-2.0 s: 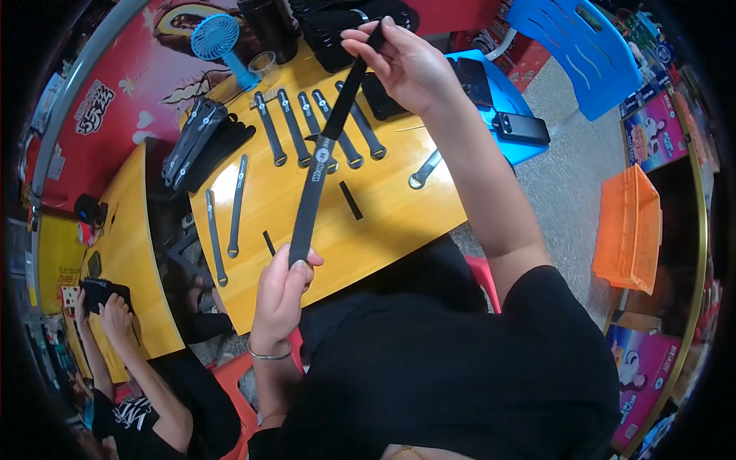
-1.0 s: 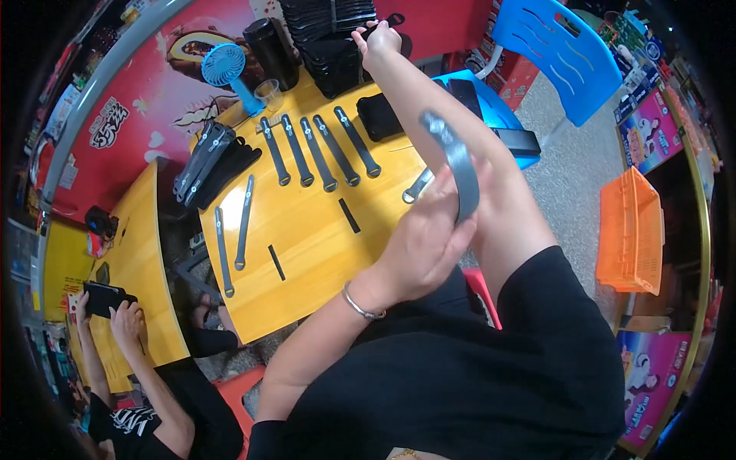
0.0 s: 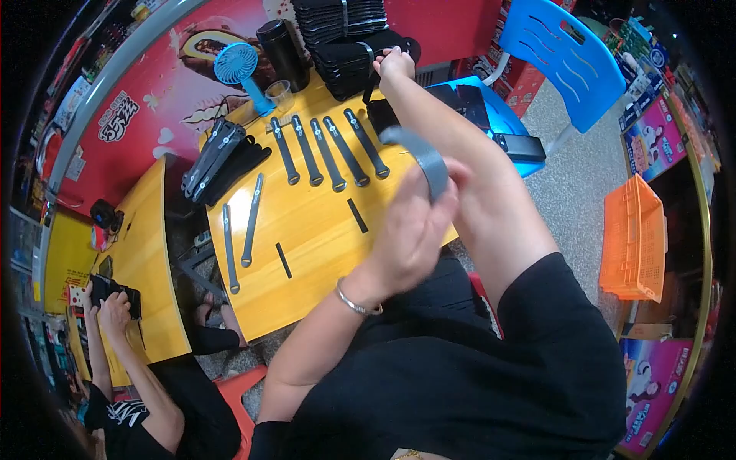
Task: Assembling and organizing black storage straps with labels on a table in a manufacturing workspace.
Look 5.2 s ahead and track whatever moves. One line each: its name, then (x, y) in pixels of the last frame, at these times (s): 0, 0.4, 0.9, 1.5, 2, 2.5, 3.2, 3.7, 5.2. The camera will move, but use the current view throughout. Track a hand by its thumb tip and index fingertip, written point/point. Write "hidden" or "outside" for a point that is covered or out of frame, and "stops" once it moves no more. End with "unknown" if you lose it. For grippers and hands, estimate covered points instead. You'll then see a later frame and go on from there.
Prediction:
black strap with white logo: (430, 161) (450, 181) (480, 171) (453, 118) (475, 134) (540, 125) (320, 232) (363, 281) (315, 227)
black strap with white logo: (373, 78) (369, 86) (358, 89) (388, 55) (393, 58) (425, 51) (466, 202) stops
left hand: (462, 200)/(468, 181) (471, 221)/(480, 201) (483, 244)/(493, 216) (475, 203)/(479, 184) (490, 217)/(496, 187) (517, 230)/(513, 211) (326, 253)/(344, 248) (356, 292)/(364, 288) (285, 245)/(283, 238)
right hand: (402, 45)/(387, 49) (392, 49)/(380, 55) (383, 50)/(369, 56) (407, 48)/(392, 48) (411, 50)/(395, 55) (433, 43)/(416, 45) (456, 222)/(449, 199) (379, 272)/(360, 244) (364, 197)/(367, 195)

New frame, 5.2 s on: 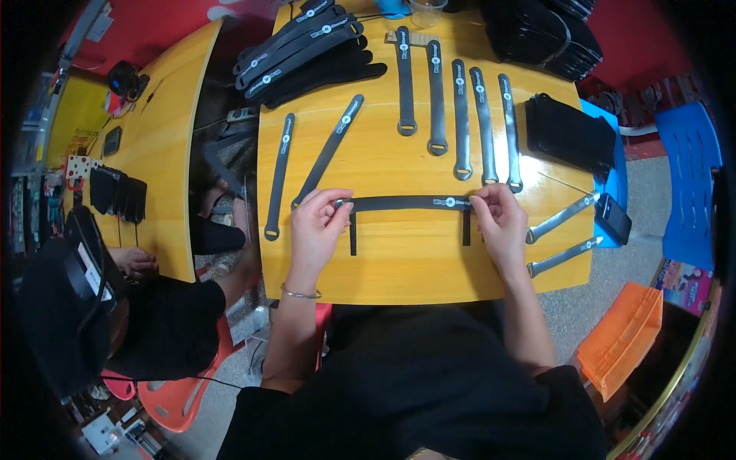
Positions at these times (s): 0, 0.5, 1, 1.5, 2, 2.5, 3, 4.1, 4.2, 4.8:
black strap with white logo: (328, 151) (328, 151) (328, 151) (328, 151) (328, 151) (328, 151) (328, 151) (402, 247) (403, 252) (399, 240)
left hand: (354, 204)/(354, 193) (353, 200)/(354, 190) (353, 198)/(352, 187) (354, 198)/(354, 188) (353, 198)/(354, 188) (352, 201)/(343, 176) (389, 226)/(385, 192) (385, 246)/(392, 237) (385, 249)/(390, 241) (353, 240)/(355, 226)
right hand: (478, 195)/(482, 195) (478, 195)/(482, 195) (479, 195)/(482, 196) (478, 194)/(483, 196) (477, 195)/(483, 196) (483, 199)/(487, 187) (439, 243)/(463, 197) (452, 244)/(452, 225) (448, 253)/(449, 237) (471, 236)/(467, 228)

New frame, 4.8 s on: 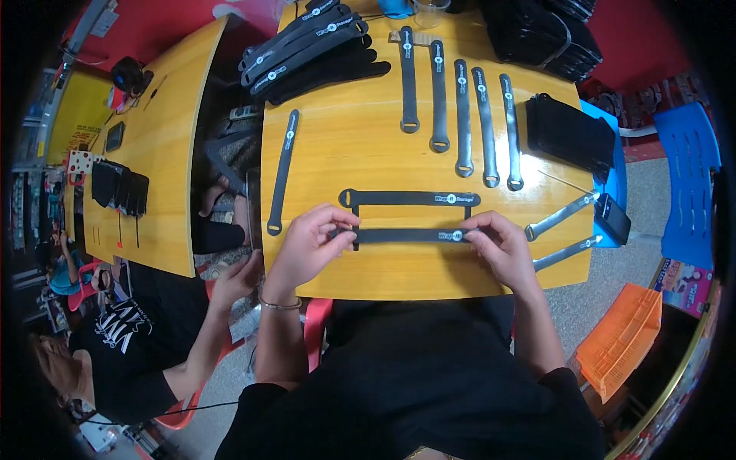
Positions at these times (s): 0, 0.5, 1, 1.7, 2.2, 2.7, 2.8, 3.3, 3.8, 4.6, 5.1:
black strap with white logo: (401, 236) (407, 209) stops
left hand: (355, 235)/(358, 221) (346, 203)/(344, 194) stops
right hand: (472, 232)/(468, 224) (480, 212)/(481, 205) (484, 206)/(486, 201) (482, 205)/(485, 201) (483, 204)/(485, 200) (482, 201)/(484, 199) (483, 201)/(484, 199) (479, 202)/(483, 198) (477, 202)/(486, 197) (477, 204)/(484, 202) (478, 204)/(484, 204)

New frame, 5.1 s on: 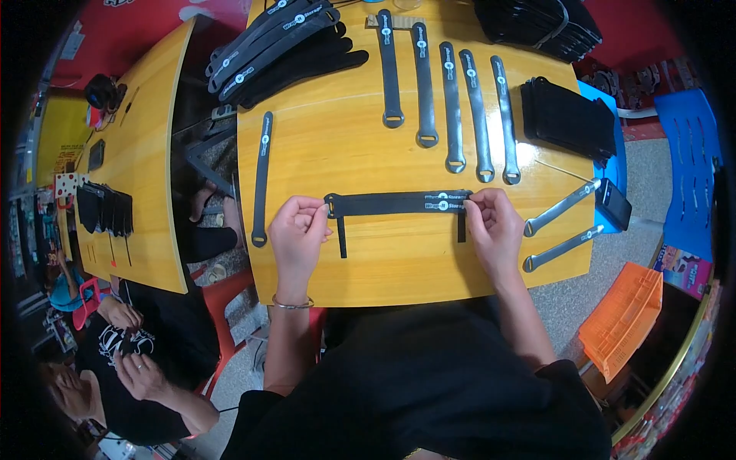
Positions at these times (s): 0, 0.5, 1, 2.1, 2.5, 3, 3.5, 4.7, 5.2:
black strap with white logo: (261, 178) (261, 178) (261, 178) (261, 178) (261, 178) (261, 178) (233, 203) (402, 228) (397, 213)
right hand: (471, 200)/(478, 199) (471, 196)/(479, 197) (471, 196)/(480, 194) (476, 197)/(484, 195) (396, 262)/(410, 212) (495, 220)/(491, 195) (425, 255)/(420, 234) (482, 218)/(478, 207) (480, 206)/(480, 196)

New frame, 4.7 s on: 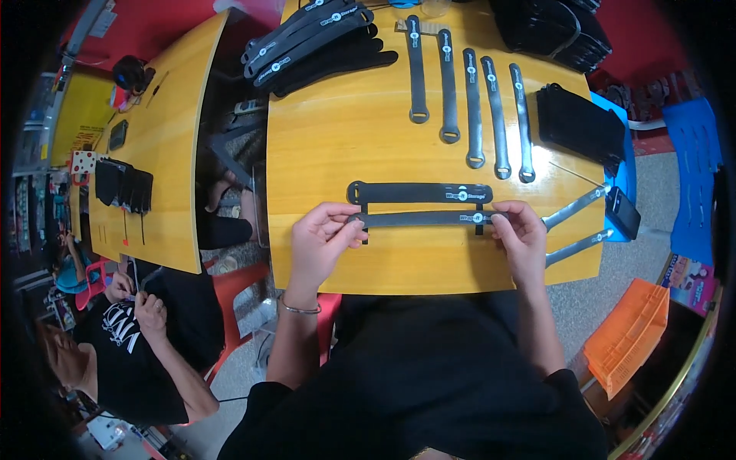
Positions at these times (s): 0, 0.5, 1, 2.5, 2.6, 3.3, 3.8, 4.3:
black strap with white logo: (423, 219) (418, 204) stops
left hand: (358, 221)/(364, 207) (353, 203)/(354, 192) stops
right hand: (499, 214)/(495, 203) (497, 202)/(497, 193) (495, 200)/(497, 192) (490, 200)/(501, 189) stops

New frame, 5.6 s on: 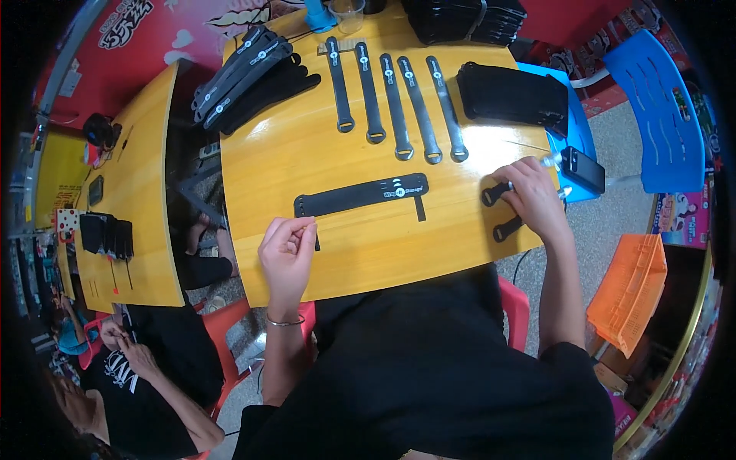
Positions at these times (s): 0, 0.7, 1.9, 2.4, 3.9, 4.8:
black strap with white logo: (524, 219) (477, 164) (516, 215) (524, 221) (504, 199) (517, 179)
black strap with white logo: (522, 177) (440, 201) (417, 256) (419, 263) (334, 291) (368, 266)
left hand: (314, 224)/(314, 221) (420, 230)/(415, 198) (307, 290)/(301, 283) (303, 297)/(298, 289) (336, 290)/(337, 285) (364, 275)/(361, 267)
right hand: (514, 190)/(506, 172) (439, 211)/(431, 204) (529, 185)/(525, 155) (537, 197)/(525, 176) (502, 196)/(509, 191) (409, 255)/(419, 247)

